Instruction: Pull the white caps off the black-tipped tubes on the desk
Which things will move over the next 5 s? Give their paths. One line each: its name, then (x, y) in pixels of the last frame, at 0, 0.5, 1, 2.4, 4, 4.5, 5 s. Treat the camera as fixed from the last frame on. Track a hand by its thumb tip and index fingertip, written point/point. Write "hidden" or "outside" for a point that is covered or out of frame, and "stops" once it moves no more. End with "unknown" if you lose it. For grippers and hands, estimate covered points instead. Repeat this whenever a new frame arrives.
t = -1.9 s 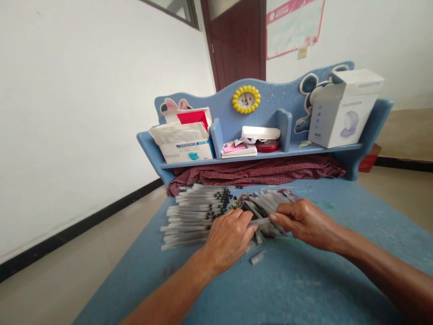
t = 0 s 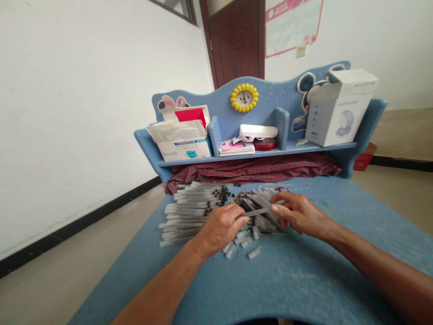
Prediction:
translucent gray pen tube: (256, 212) (256, 213) (257, 214) (257, 213) (255, 221) (266, 280) (240, 222)
left hand: (247, 218)/(245, 223) (247, 219)/(247, 223) (244, 219)/(241, 233) (245, 221)/(245, 225) (244, 226)/(241, 234) (251, 291)/(230, 309) (242, 228)/(238, 233)
right hand: (270, 208)/(273, 214) (270, 206)/(279, 221) (274, 213)/(277, 214) (272, 209)/(284, 224) (272, 226)/(276, 229) unknown

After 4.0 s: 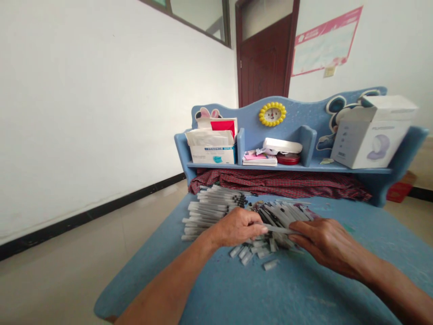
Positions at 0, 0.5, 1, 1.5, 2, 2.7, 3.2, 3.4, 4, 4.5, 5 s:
translucent gray pen tube: (276, 229) (290, 282) (260, 228) (234, 230) (211, 232) hidden hidden hidden hidden hidden hidden
left hand: (266, 232)/(262, 239) (274, 289)/(255, 301) (262, 234)/(257, 238) (243, 223)/(240, 224) (206, 234)/(208, 235) (268, 229)/(266, 230) (265, 230)/(259, 231) (264, 232)/(257, 234) (263, 232)/(256, 236) (261, 229)/(256, 233) (260, 226)/(257, 231)

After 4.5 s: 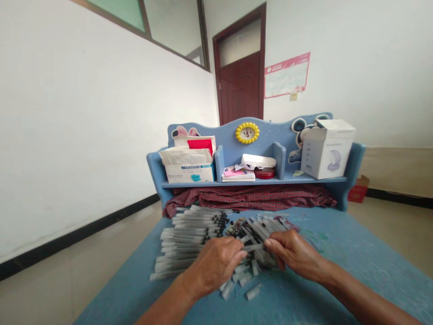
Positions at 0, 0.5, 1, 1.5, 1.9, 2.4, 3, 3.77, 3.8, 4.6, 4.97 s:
translucent gray pen tube: (252, 247) (253, 245) (253, 247) (252, 249) (254, 251) (256, 253) (252, 251) (245, 241) (246, 241) (233, 229) (235, 231)
thin pen refill: hidden hidden hidden hidden hidden hidden hidden hidden hidden (273, 214) (263, 227)
left hand: (244, 254)/(239, 259) (242, 251)/(240, 256) (244, 252)/(240, 258) (245, 256)/(240, 260) (246, 258)/(241, 262) (247, 259)/(241, 265) (243, 256)/(235, 271) (238, 247)/(234, 258) (239, 248)/(234, 259) (227, 234)/(221, 246) (230, 238)/(225, 247)
right hand: (263, 244)/(276, 262) (262, 246)/(266, 250) (264, 241)/(276, 258) (265, 246)/(274, 259) (266, 250)/(271, 259) (267, 250)/(275, 261) (274, 257)/(274, 253) (266, 230)/(266, 232) (266, 230)/(266, 235) (289, 213)/(296, 222) (274, 240)/(279, 245)

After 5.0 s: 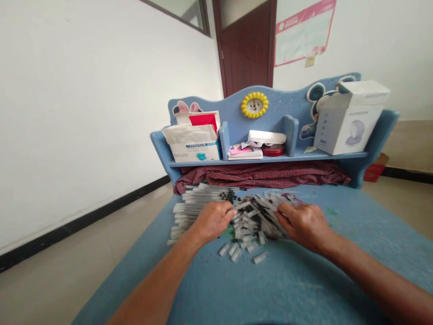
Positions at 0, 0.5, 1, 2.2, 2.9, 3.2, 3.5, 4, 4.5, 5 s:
translucent gray pen tube: (240, 206) (263, 231) (259, 225) (241, 234) (214, 241) (204, 243) (208, 243) hidden hidden hidden
left hand: (235, 212)/(231, 220) (259, 235)/(254, 238) (247, 231)/(246, 233) (241, 241)/(236, 247) (210, 242)/(210, 246) (197, 248)/(198, 253) (201, 251)/(203, 252) (254, 222)/(254, 224) (252, 227)/(254, 228) (251, 225)/(253, 226)
right hand: (279, 214)/(284, 219) (268, 236)/(269, 231) (276, 231)/(277, 230) unknown

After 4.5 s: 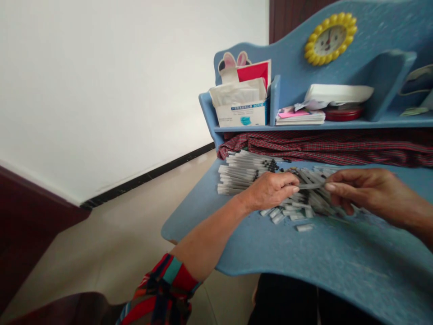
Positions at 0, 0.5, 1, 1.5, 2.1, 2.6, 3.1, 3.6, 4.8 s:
translucent gray pen tube: (310, 186) (308, 185) (306, 186) (304, 184) (306, 184) (302, 185) (296, 180) (304, 182) (286, 174)
left hand: (298, 191)/(298, 193) (296, 189)/(297, 191) (295, 188)/(297, 191) (294, 188)/(296, 191) (294, 188)/(295, 192) (290, 188)/(291, 195) (286, 183)/(285, 191) (291, 186)/(290, 193) (280, 177)/(278, 184)
right hand: (327, 187)/(333, 200) (319, 182)/(328, 193) (316, 183)/(323, 190) (317, 181)/(323, 190) (318, 188)/(320, 183) (326, 188)/(327, 186) (318, 173)/(315, 173) (317, 180)/(321, 188) (334, 188)/(332, 191)

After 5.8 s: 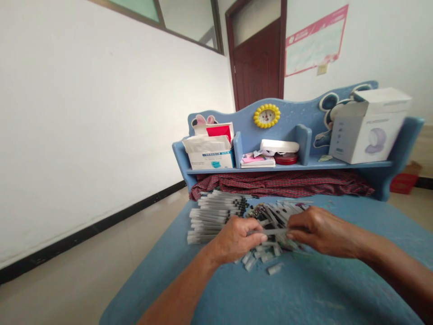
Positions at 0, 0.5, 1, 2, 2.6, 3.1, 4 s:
translucent gray pen tube: (273, 232) (315, 280) (237, 250) (219, 221) hidden hidden hidden
left hand: (264, 238)/(263, 242) (299, 285)/(269, 298) (242, 253)/(229, 269) (215, 226)/(219, 222) (223, 221)/(223, 221) (270, 223)/(266, 224) (260, 225)/(256, 233)

